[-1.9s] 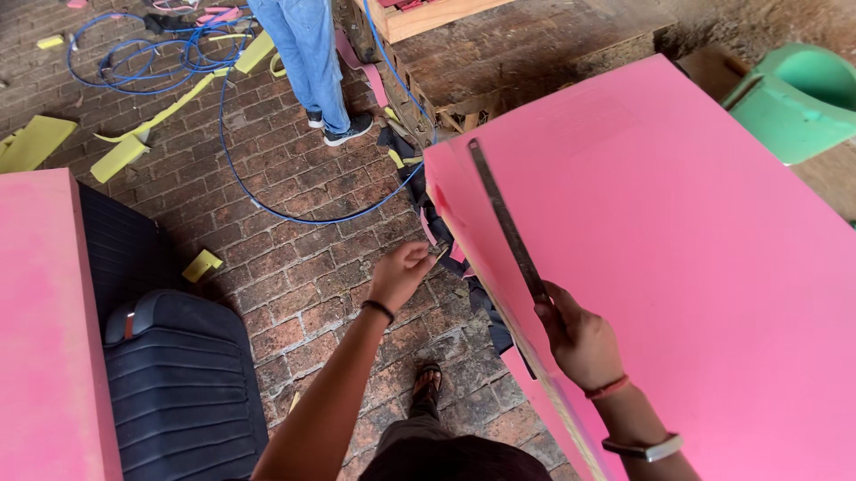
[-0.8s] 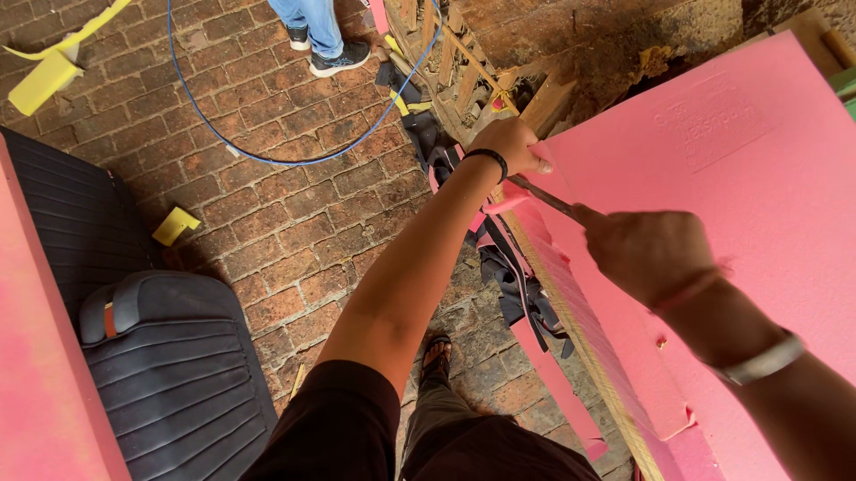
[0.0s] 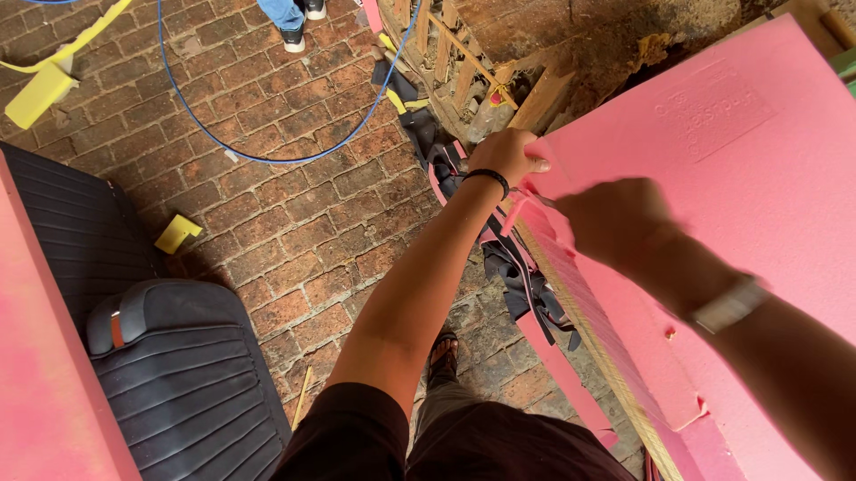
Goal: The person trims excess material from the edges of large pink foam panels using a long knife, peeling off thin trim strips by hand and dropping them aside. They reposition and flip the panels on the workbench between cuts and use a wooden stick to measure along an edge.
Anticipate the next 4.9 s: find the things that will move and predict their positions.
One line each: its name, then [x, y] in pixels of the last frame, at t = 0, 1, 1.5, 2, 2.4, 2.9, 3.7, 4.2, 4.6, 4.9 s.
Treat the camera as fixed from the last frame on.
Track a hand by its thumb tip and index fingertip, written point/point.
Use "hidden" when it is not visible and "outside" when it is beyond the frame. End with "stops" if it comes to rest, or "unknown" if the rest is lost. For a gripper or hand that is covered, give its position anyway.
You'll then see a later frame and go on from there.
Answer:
long flat metal knife: [543, 200] [573, 224] [580, 235] [583, 250] [594, 269] [562, 287] [576, 313] [592, 335] [629, 356] [651, 368]
left hand: [545, 169]/[531, 139] [529, 198]/[522, 189] [521, 195]/[516, 193] [527, 190]/[523, 190] [526, 195]/[522, 193] [520, 194]/[520, 192] [544, 252]/[543, 246] [543, 253]/[560, 224] [542, 258]/[568, 213] [542, 253]/[571, 217]
right hand: [581, 214]/[564, 214] [601, 237]/[597, 238] [606, 243]/[593, 241] [613, 260]/[590, 256] [630, 284]/[618, 283] [628, 302]/[620, 302] [638, 332]/[630, 332] [657, 353]/[652, 352] [663, 362]/[652, 360] [694, 383]/[685, 386]

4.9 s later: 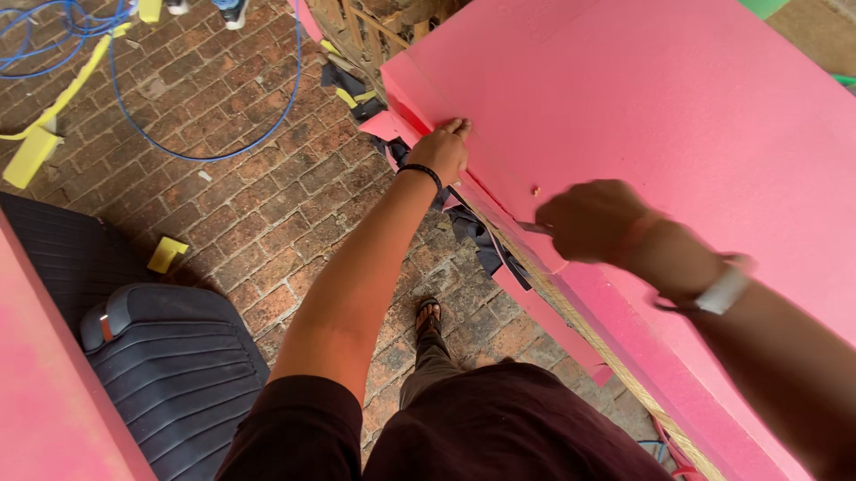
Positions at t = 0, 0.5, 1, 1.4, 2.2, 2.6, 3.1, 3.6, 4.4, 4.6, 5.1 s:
long flat metal knife: [532, 227] [512, 246] [575, 261] [578, 270] [597, 292] [636, 304] [819, 334] [685, 313] [575, 287] [603, 319] [659, 388]
long pink foam trim strip: [393, 130] [393, 130] [393, 130] [393, 130] [393, 130] [393, 130] [393, 130] [451, 300] [454, 331] [446, 341] [472, 331]
left hand: [450, 170]/[469, 130] [452, 178]/[467, 127] [452, 169]/[468, 128] [453, 181]/[466, 148] [446, 189]/[460, 150] [448, 196]/[448, 180] [549, 298]/[531, 269] [519, 294]/[509, 276] [526, 286]/[507, 274] [521, 286]/[505, 276] [525, 300]/[510, 276]
right hand: [567, 228]/[565, 237] [565, 238]/[553, 243] [596, 262]/[602, 271] [604, 268]/[607, 278] [630, 303]/[624, 303] [712, 342]/[686, 315] [798, 447]/[780, 423] [686, 419]/[683, 407] [618, 344]/[610, 313] [654, 387]/[645, 356] [725, 470]/[719, 437]

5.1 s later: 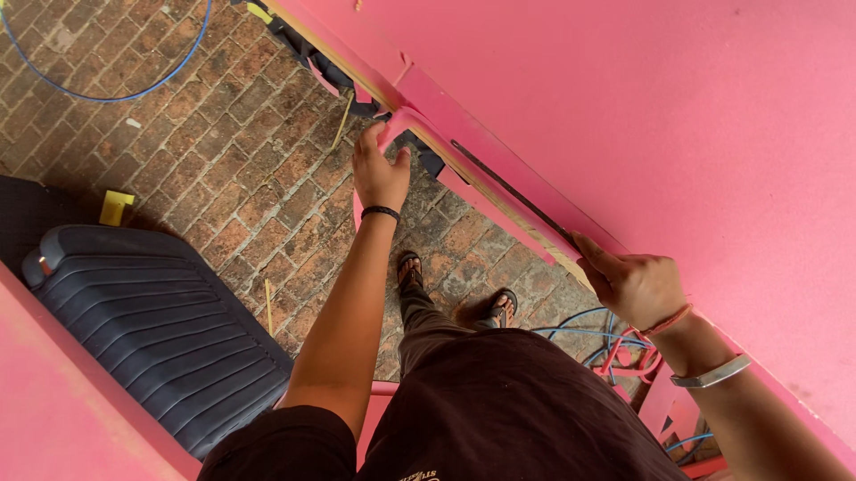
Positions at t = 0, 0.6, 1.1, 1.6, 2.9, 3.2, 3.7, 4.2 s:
long flat metal knife: [519, 198] [595, 265] [487, 143] [406, 98] [473, 155] [473, 165] [510, 188] [547, 218]
long pink foam trim strip: [361, 194] [380, 193] [356, 163] [339, 164] [324, 168] [325, 174] [322, 180] [311, 197]
left hand: [404, 150]/[382, 125] [429, 168]/[398, 140] [415, 121]/[388, 94] [408, 124]/[406, 115] [376, 148]/[375, 141] [373, 152]/[373, 146] [369, 149]/[369, 141] [355, 153]/[349, 140]
right hand: [583, 262]/[573, 229] [668, 342]/[658, 306] [555, 202]/[559, 187] [461, 123]/[459, 109] [497, 168]/[511, 167] [515, 183]/[522, 180] [532, 200]/[525, 187] [601, 235]/[584, 220]

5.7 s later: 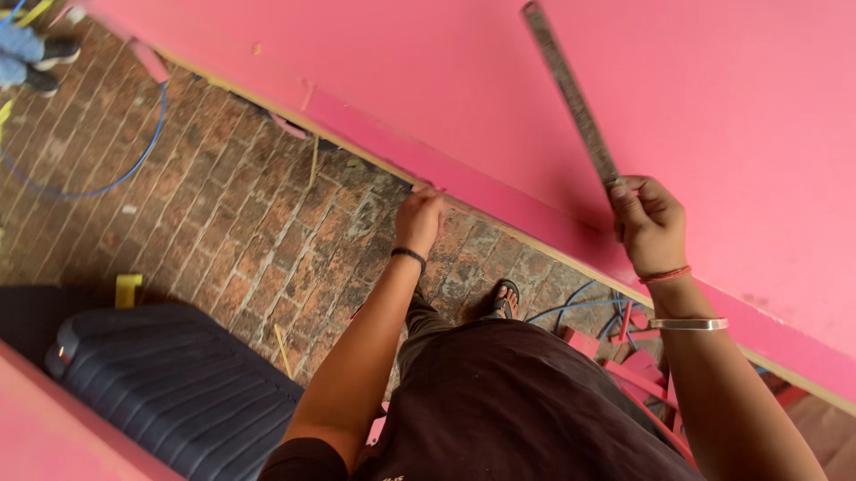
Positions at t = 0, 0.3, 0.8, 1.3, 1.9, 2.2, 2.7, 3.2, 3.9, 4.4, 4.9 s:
long flat metal knife: [575, 104] [815, 176] outside outside [689, 148] [616, 113] stops
left hand: [441, 202]/[441, 219] [524, 266]/[510, 272] [618, 285]/[701, 249] [626, 326]/[679, 258] [518, 222]/[494, 155] [551, 280]/[560, 211] [552, 256]/[579, 251] [621, 298]/[656, 283] [672, 338]/[710, 320] [687, 383]/[740, 321] [521, 241]/[508, 178]
right hand: [620, 190]/[612, 190] [765, 259]/[760, 260] [800, 329]/[792, 326] [787, 455]/[793, 457] [631, 247]/[632, 241] [638, 194]/[662, 170] [578, 281]/[590, 254] [646, 307]/[669, 282] [702, 357]/[722, 330] [742, 385]/outside [538, 274]/[576, 209]

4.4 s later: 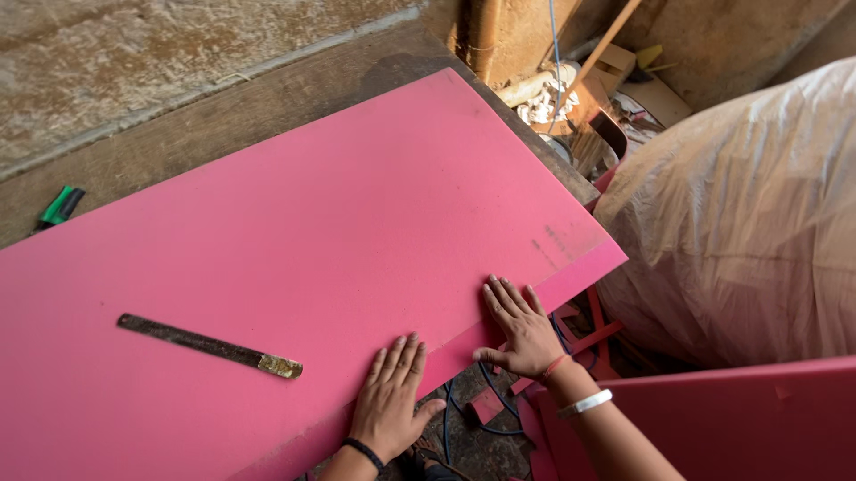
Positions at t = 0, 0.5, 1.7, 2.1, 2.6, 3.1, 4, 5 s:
left hand: [447, 398]/[419, 335] [274, 449]/[216, 425] outside outside outside outside outside outside
right hand: [474, 355]/[489, 283] [285, 472]/[256, 404] outside outside outside outside outside outside

